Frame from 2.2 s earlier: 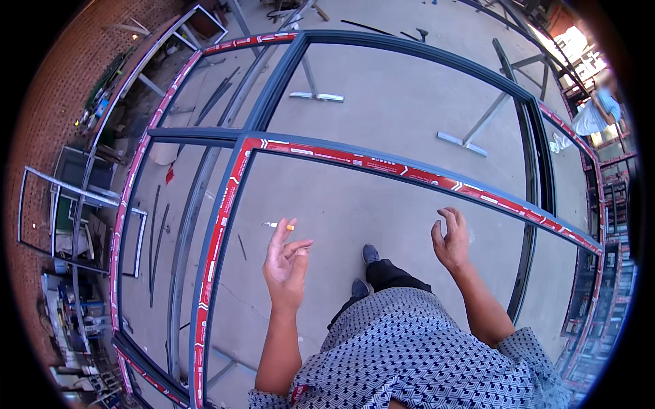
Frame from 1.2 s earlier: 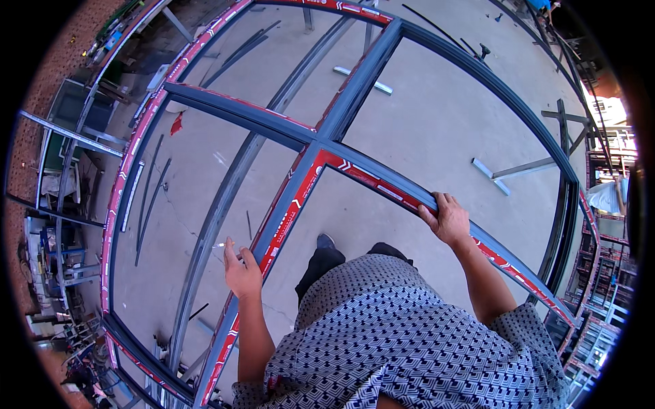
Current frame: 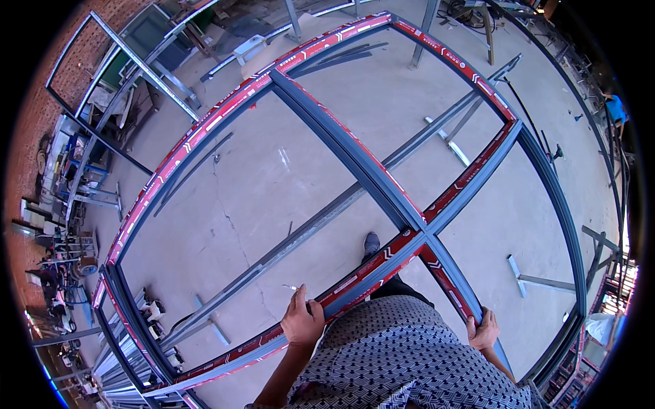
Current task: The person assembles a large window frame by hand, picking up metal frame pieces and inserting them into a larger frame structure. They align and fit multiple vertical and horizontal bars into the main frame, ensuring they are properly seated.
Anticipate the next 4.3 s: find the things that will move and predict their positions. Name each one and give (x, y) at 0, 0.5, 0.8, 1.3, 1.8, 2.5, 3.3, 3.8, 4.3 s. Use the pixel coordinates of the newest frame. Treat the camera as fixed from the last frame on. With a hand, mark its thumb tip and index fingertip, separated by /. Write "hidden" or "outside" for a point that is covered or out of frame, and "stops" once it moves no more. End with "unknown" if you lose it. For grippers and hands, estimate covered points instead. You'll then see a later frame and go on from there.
large grey window frame with red tape: (374, 268) (354, 284) (319, 313) (336, 296) (378, 259) (367, 260) (325, 281) (290, 296) (149, 262)
cigarette: (292, 287) (295, 284) (298, 282) (298, 281) (291, 284) (292, 282) (287, 279) (292, 271) (273, 353)
left hand: (311, 301)/(302, 286) (316, 298)/(305, 282) (318, 296)/(306, 282) (319, 295)/(308, 281) (309, 296)/(302, 282) (309, 295)/(301, 280) (308, 289)/(297, 278) (315, 282)/(303, 270) (294, 359)/(281, 353)
right hand: (470, 317)/(482, 308) (475, 312)/(487, 303) (478, 301)/(489, 294) (478, 306)/(489, 300) (469, 312)/(481, 306) (470, 311)/(483, 305) (472, 304)/(484, 297) (477, 297)/(488, 282) (363, 325)/(358, 321)

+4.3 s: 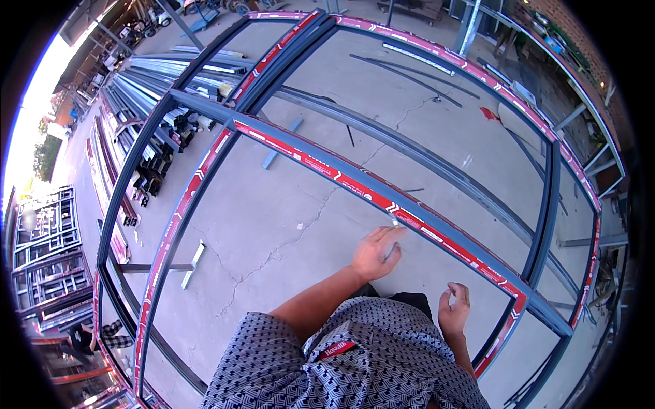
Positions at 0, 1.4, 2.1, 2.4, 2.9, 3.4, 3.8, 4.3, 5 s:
cigarette: (395, 223) (315, 261) (294, 254) (298, 235) (305, 190) (303, 143) (308, 135) (327, 136) (375, 119)
left hand: (397, 247)/(404, 230) (299, 248)/(296, 247) (291, 236)/(288, 234) (302, 213)/(298, 214) (320, 167)/(314, 168) (323, 126)/(318, 128) (329, 109)/(325, 112) (337, 107)/(335, 109) (381, 88)/(377, 90)
right hand: (448, 292)/(450, 286) (341, 219)/(346, 219) (379, 174)/(384, 173) (391, 146)/(395, 146) (396, 134)/(398, 134) (392, 124)/(393, 124) (410, 115)/(413, 118) (422, 82)/(426, 86) (431, 68)/(428, 67)

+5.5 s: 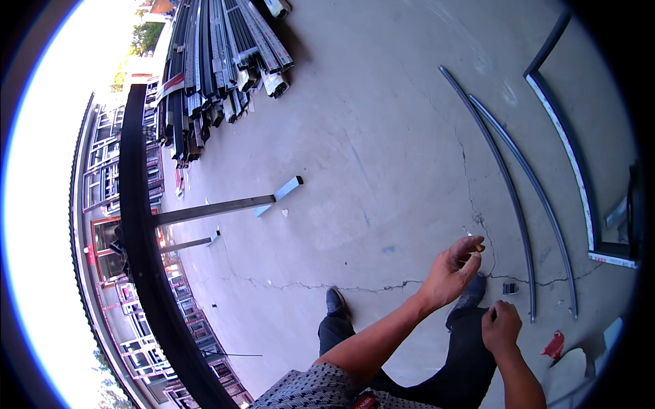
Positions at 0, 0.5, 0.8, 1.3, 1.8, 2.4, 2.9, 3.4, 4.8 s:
cigarette: (476, 244) (487, 256) hidden hidden hidden hidden hidden hidden hidden
short metal bar with red tape: hidden (139, 246) (139, 246) (139, 246) (139, 246) (139, 253) (138, 239) (137, 226) (120, 167)
short metal bar with red tape: hidden (142, 259) (142, 259) (142, 259) (142, 259) (142, 259) (145, 260) (157, 264) (136, 258)
right hand: (492, 312)/(494, 313) (496, 316)/(501, 308) (536, 237)/(534, 231) (207, 97)/(218, 97) (124, 191)/(135, 187) (151, 249)/(172, 232) (152, 231)/(169, 220) (150, 205)/(164, 194) (130, 144)/(145, 137)

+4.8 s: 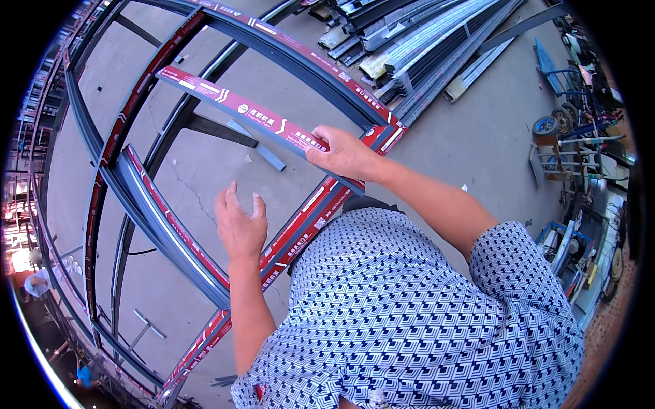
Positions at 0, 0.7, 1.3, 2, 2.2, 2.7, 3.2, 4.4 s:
short metal bar with red tape: (256, 115) (320, 131) (254, 110) (287, 92) (293, 87) (294, 87) (289, 67) (279, 61)
left hand: (255, 197)/(232, 183) (271, 168)/(260, 146) (244, 84)/(258, 103) (273, 61)/(290, 81) (278, 54)/(294, 75) (284, 52)/(286, 73) (287, 55)/(282, 78) (295, 56)/(292, 78)
right hand: (306, 153)/(313, 143) (407, 122)/(395, 98) (382, 119)/(381, 105) (395, 122)/(396, 113) (398, 126)/(399, 119) (384, 133)/(387, 125) (385, 145)/(389, 132) (387, 148)/(393, 134)

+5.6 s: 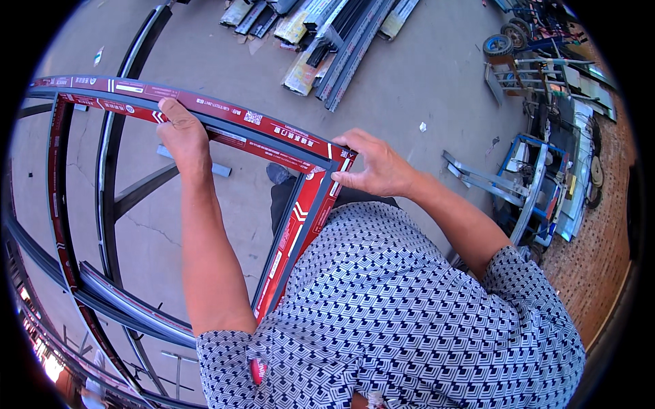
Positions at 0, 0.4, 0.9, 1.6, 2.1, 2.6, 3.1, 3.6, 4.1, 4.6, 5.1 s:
short metal bar with red tape: (200, 128) (196, 128) (183, 117) (182, 113) (176, 113) (178, 117) (183, 114) (188, 114) (189, 112) (187, 112) (184, 109)
left hand: (164, 98)/(194, 113) (164, 101)/(191, 117) (170, 96)/(194, 113) (175, 94)/(183, 119) (179, 92)/(155, 101) (220, 105)/(207, 105) (222, 98)/(212, 98) (225, 94)/(215, 97) (226, 93)/(216, 96) (228, 89)/(215, 97) (234, 85)/(221, 96)
right hand: (336, 178)/(335, 146) (328, 173)/(330, 146) (310, 159)/(319, 136) (295, 163)/(315, 131) (291, 160)/(311, 130) (289, 166)/(307, 136) (293, 162)/(315, 133) (306, 148)/(327, 138) (305, 145)/(330, 136) (306, 146)/(331, 136) (295, 137)/(320, 127)

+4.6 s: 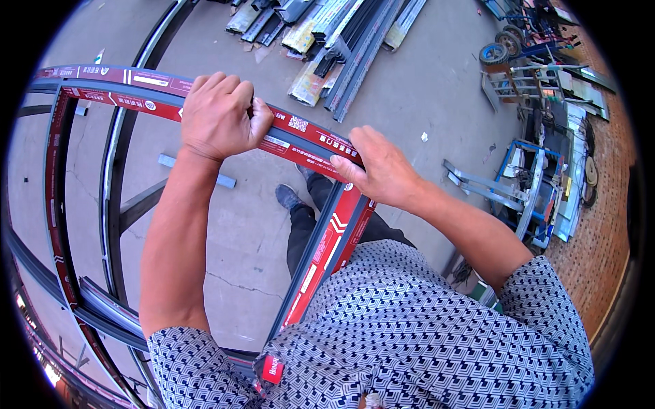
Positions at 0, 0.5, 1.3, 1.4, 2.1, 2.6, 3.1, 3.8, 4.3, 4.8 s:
short metal bar with red tape: (210, 121) (210, 117) (197, 102) (215, 107) (208, 111) (208, 113) (209, 113) (213, 122) (215, 138) (193, 168)
left hand: (255, 98)/(242, 106) (263, 95)/(248, 106) (279, 100)/(270, 93) (282, 96)/(268, 99) (284, 92)/(263, 105) (284, 88)/(262, 105) (278, 88)/(261, 101) (233, 78)/(235, 76) (195, 93)/(150, 108) (203, 99)/(189, 143)
right hand: (334, 162)/(357, 152) (322, 152)/(347, 143) (102, 263)/(68, 259) (116, 177)/(90, 170) (89, 156)/(71, 149) (83, 90)/(99, 61) (79, 91)/(97, 60) (299, 119)/(303, 115) (323, 144)/(309, 137) (367, 107)/(351, 106)

